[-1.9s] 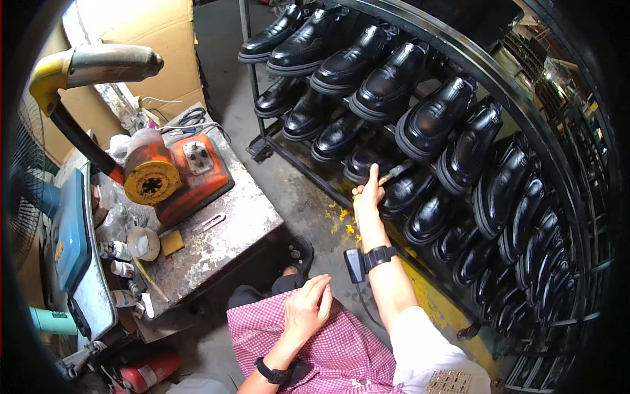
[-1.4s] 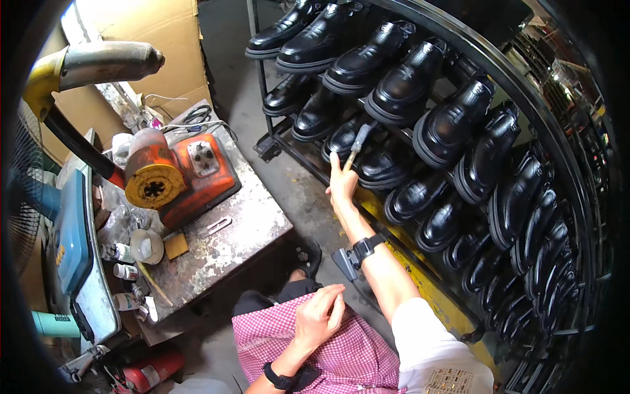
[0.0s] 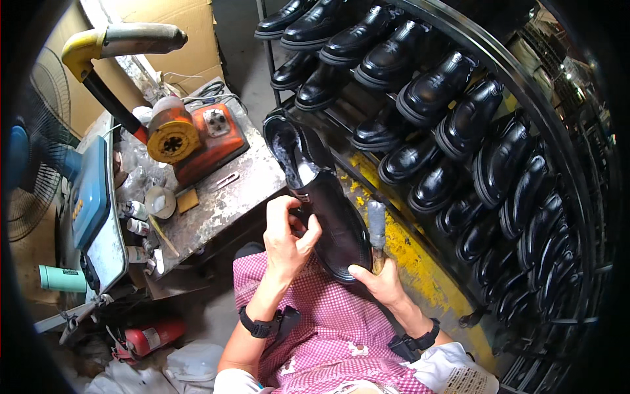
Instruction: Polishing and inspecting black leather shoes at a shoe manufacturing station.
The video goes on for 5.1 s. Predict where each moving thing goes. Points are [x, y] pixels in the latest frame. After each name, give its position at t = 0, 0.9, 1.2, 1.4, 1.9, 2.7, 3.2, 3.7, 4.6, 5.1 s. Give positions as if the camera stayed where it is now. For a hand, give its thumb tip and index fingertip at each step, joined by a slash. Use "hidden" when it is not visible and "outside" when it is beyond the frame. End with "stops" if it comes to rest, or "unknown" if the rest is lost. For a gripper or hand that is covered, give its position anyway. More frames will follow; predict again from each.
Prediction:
cloth-wrapped polishing tool with wooden handle: [377, 239] [382, 240] [397, 240] [389, 240] [382, 175] [440, 163] [416, 157] [405, 159] [371, 188] [376, 194]
black leather shoe: [320, 197] [314, 210] [352, 201] [336, 196] [326, 204] [367, 206] [344, 213] [336, 215] [333, 237] [340, 239]
left hand: [311, 216]/[297, 201] [252, 209]/[249, 233] [233, 192]/[240, 179] [335, 232]/[288, 201] [318, 241]/[302, 208] [358, 245]/[330, 198] [327, 233]/[312, 201] [308, 232]/[301, 209] [316, 252]/[291, 224] [323, 256]/[299, 230]
right hand: [350, 268]/[356, 253] [370, 273]/[360, 276] [379, 269]/[370, 269] [363, 270]/[360, 268] [355, 217]/[357, 213] [420, 199]/[421, 213] [390, 197]/[390, 215] [381, 190]/[380, 209] [400, 199]/[402, 190] [404, 204]/[404, 196]

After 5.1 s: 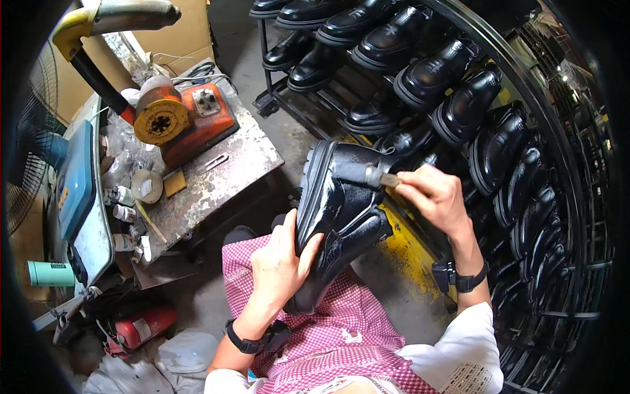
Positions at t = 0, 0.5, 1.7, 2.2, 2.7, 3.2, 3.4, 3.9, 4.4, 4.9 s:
cloth-wrapped polishing tool with wooden handle: [374, 176] [451, 126] [370, 227] [351, 246] [350, 248] [353, 247] [351, 255] [336, 208] [329, 212] [332, 230]
black leather shoe: [337, 222] [321, 214] [337, 166] [326, 173] [320, 177] [315, 185] [310, 191] [314, 212] [318, 211] [319, 213]
left hand: [318, 240]/[293, 212] [279, 243]/[264, 215] [298, 202]/[277, 170] [321, 200]/[286, 168] [313, 195]/[303, 182] [312, 196]/[304, 189] [276, 181]/[283, 203] [279, 184]/[283, 211] [282, 190]/[288, 215] [279, 192]/[283, 214]
right hand: [403, 188]/[403, 179] [462, 156]/[466, 147] [349, 245]/[384, 199] [345, 257]/[378, 207] [341, 262]/[372, 210] [345, 261]/[370, 211] [343, 268]/[364, 217] [358, 224]/[355, 204] [357, 224]/[354, 205] [366, 227]/[363, 210]

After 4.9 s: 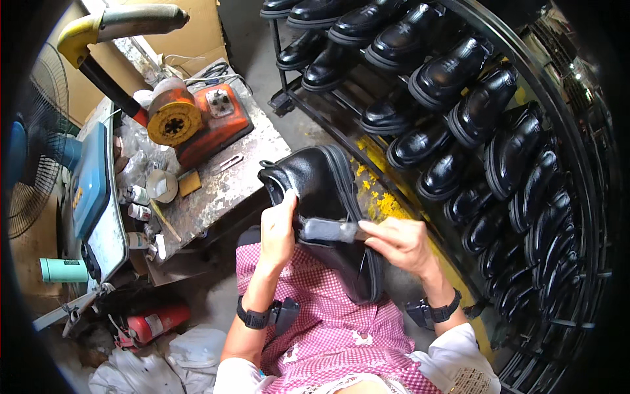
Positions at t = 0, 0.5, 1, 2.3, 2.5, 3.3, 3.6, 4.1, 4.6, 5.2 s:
cloth-wrapped polishing tool with wooden handle: [345, 231] [351, 219] [365, 197] [397, 196] [381, 158] [344, 112] [332, 80] [326, 92] [379, 177] [386, 212]
black leather shoe: [330, 217] [334, 213] [337, 203] [341, 151] [340, 119] [354, 88] stops
black leather shoe: [329, 67] [329, 67] [329, 67] [329, 67] [329, 67] [329, 67] [323, 66] [309, 70] [321, 147] [307, 199]
left hand: [292, 194]/[296, 215] [288, 192]/[299, 203] [301, 192]/[311, 199] [323, 178]/[310, 147] [318, 221]/[318, 206] [322, 226]/[324, 215] [323, 226]/[327, 215] [320, 223]/[324, 214] [291, 191]/[287, 181] [269, 212]/[274, 227]
right hand: [379, 229]/[376, 211] [386, 214]/[384, 197] [385, 216]/[383, 200] [362, 210]/[371, 204] [348, 166]/[361, 182] [322, 117]/[322, 129] [313, 82]/[315, 99] [302, 88]/[305, 100] [364, 208]/[365, 216] [362, 253]/[363, 243]

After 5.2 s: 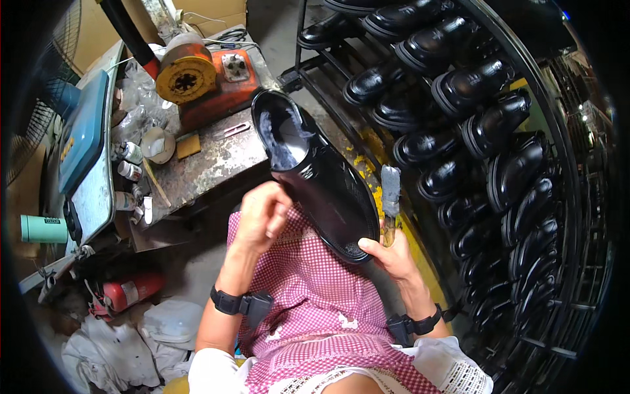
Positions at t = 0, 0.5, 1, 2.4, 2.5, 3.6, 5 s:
cloth-wrapped polishing tool with wooden handle: [391, 205] [390, 202] [332, 237] [337, 243] [341, 246] [362, 243] [351, 176]
black leather shoe: [317, 179] [316, 167] [297, 168] [320, 160] [320, 160] [317, 166] [262, 239]
left hand: [277, 186]/[281, 203] [299, 193]/[293, 178] [286, 183]/[284, 178] [308, 171]/[281, 167] [313, 174]/[281, 168] [309, 178]/[283, 178] [227, 231]/[233, 233]
right hand: [362, 242]/[364, 232] [357, 240]/[356, 238] [364, 253]/[357, 234] [380, 246]/[365, 230] [381, 252]/[364, 236] [397, 247]/[387, 232] [370, 200]/[369, 177]

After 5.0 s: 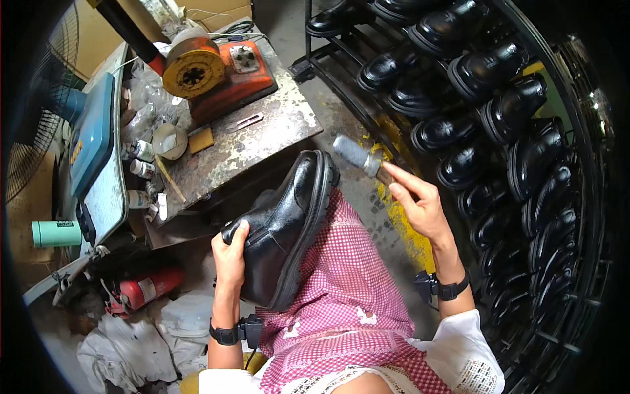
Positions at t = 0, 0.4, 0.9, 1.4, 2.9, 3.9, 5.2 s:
cloth-wrapped polishing tool with wooden handle: [370, 164] [355, 158] [362, 187] [354, 201] [375, 178] [407, 188] [381, 259]
black leather shoe: [281, 231] [292, 229] [297, 234] [295, 231] [309, 234] [292, 236] [296, 210]
left hand: [244, 224]/[251, 226] [262, 233]/[267, 235] [268, 242]/[272, 246] [265, 236]/[271, 244] [313, 262]/[308, 258] [275, 259]/[266, 258] [289, 181]/[265, 188]
right hand: [391, 188]/[389, 165] [378, 174]/[376, 157] [384, 206]/[380, 185] [378, 216]/[373, 197] [395, 203]/[395, 178] [428, 209]/[426, 186] [419, 258]/[404, 246]

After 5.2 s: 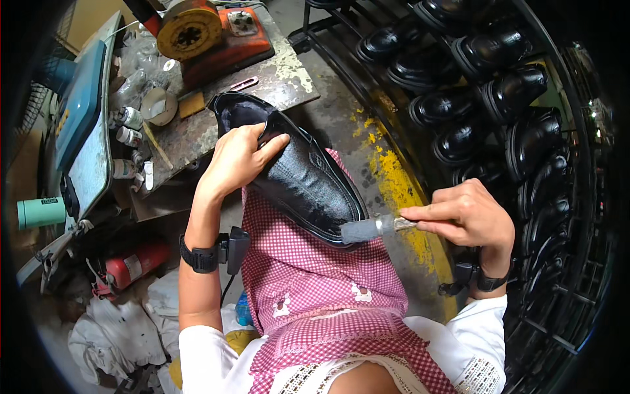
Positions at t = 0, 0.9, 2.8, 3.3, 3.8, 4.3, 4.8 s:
cloth-wrapped polishing tool with wooden handle: [383, 226] [368, 218] [342, 213] [355, 173] [357, 215] [351, 192] [365, 213]
right hand: [422, 227]/[407, 213] [410, 223]/[394, 209] [379, 222]/[363, 206] [396, 192]/[381, 175] [398, 227]/[385, 211] [396, 208]/[383, 189] [410, 223]/[390, 206]

